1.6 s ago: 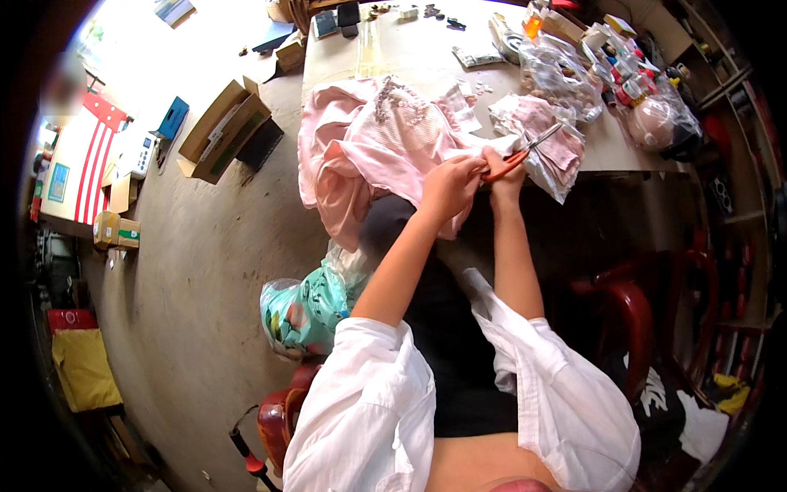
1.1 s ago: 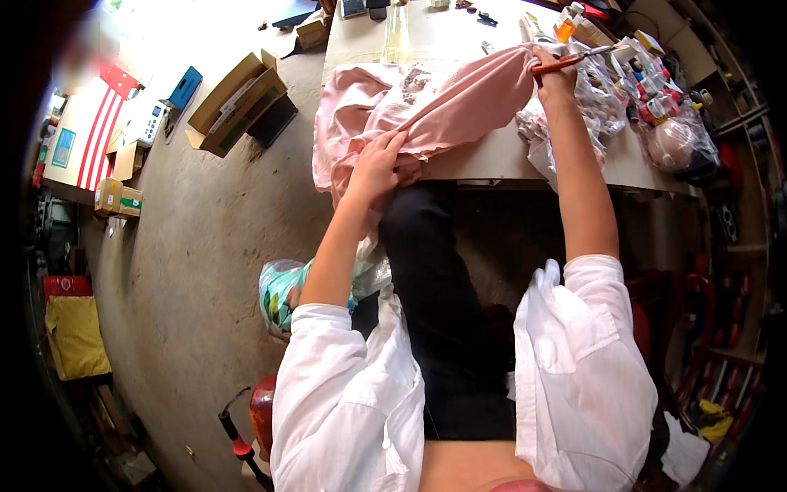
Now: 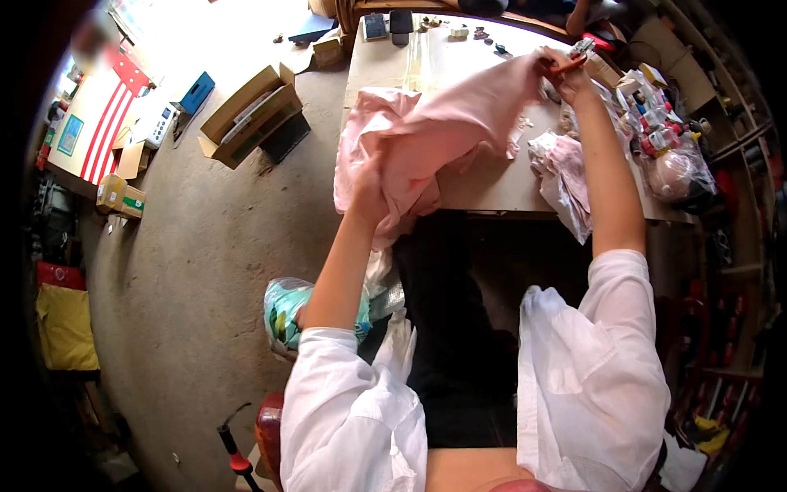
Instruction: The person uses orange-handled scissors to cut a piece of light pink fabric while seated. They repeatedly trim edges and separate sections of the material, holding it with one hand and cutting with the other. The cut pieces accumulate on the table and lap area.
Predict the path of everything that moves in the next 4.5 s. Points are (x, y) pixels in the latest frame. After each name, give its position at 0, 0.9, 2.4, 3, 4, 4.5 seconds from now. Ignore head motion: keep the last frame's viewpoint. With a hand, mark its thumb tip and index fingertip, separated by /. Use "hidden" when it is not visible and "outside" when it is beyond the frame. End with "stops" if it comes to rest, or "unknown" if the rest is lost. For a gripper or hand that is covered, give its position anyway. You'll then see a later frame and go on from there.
light pink fabric garment: (424, 133) (396, 151) (421, 87) (403, 66) (456, 132) (420, 135)
orange-handled scissors: (573, 63) (483, 114) hidden hidden hidden (477, 54)
left hand: (390, 148)/(407, 146) (379, 198)/(369, 187) (352, 109)/(344, 103) outside (401, 169)/(407, 158) (369, 212)/(378, 205)
right hand: (543, 46)/(540, 50) (457, 120)/(460, 127) outside outside outside (458, 60)/(459, 64)

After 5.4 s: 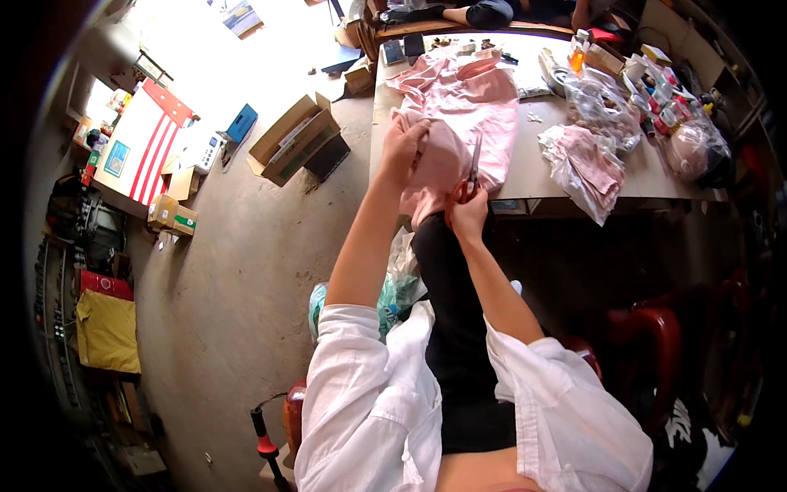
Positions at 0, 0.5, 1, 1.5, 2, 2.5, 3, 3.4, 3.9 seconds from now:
light pink fabric garment: (457, 121) (459, 160) (442, 187) (442, 188) (451, 203) (430, 217) (439, 218) (458, 215) (457, 219)
orange-handled scissors: (472, 176) (567, 166) (513, 261) (500, 294) (485, 330) (476, 329) (500, 339) (507, 350) (495, 354)
left hand: (426, 124)/(422, 124) (408, 193)/(415, 194) (398, 239)/(404, 230) (403, 278)/(410, 273) (417, 298)/(424, 290) (394, 295)/(396, 289) (412, 301)/(413, 294) (431, 310)/(464, 305) (463, 303)/(457, 287)
right hand: (455, 191)/(470, 192) (540, 183)/(549, 183) (499, 265)/(503, 272) (492, 298)/(488, 306) (478, 349)/(480, 342) (485, 340)/(470, 346) (491, 350)/(490, 357) (502, 357)/(503, 370) (488, 376)/(488, 366)

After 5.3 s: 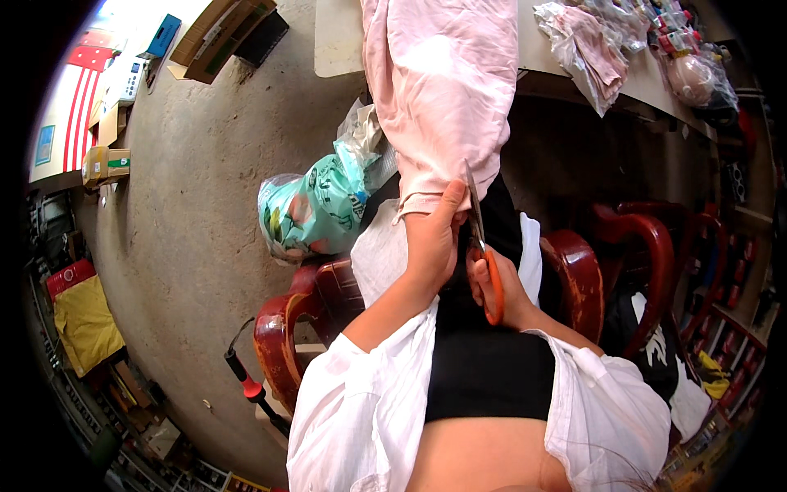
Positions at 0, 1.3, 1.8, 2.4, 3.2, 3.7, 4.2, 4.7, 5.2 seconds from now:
light pink fabric garment: (440, 80) (439, 71) (446, 74) (444, 72) (451, 26) (431, 29) (427, 29) (419, 37) (417, 38)
orange-handled scissors: (481, 246) (481, 225) (494, 206) (504, 178) (500, 183) (493, 183) (499, 182) (515, 173) (514, 169)
left hand: (455, 183)/(453, 177) (454, 188)/(462, 163) (468, 200)/(479, 192) (476, 224)/(487, 210) (404, 3)/outside (323, 21)/(317, 28) (377, 61)/(359, 55) (452, 145)/(448, 120) (481, 156)/(466, 129)
right hand: (472, 263)/(474, 272) (475, 244)/(467, 252) (504, 211)/(484, 242) (520, 169)/(490, 212) (508, 189)/(494, 219) (505, 188)/(492, 222) (510, 187)/(494, 222) (538, 163)/(514, 213) (535, 159)/(513, 208)

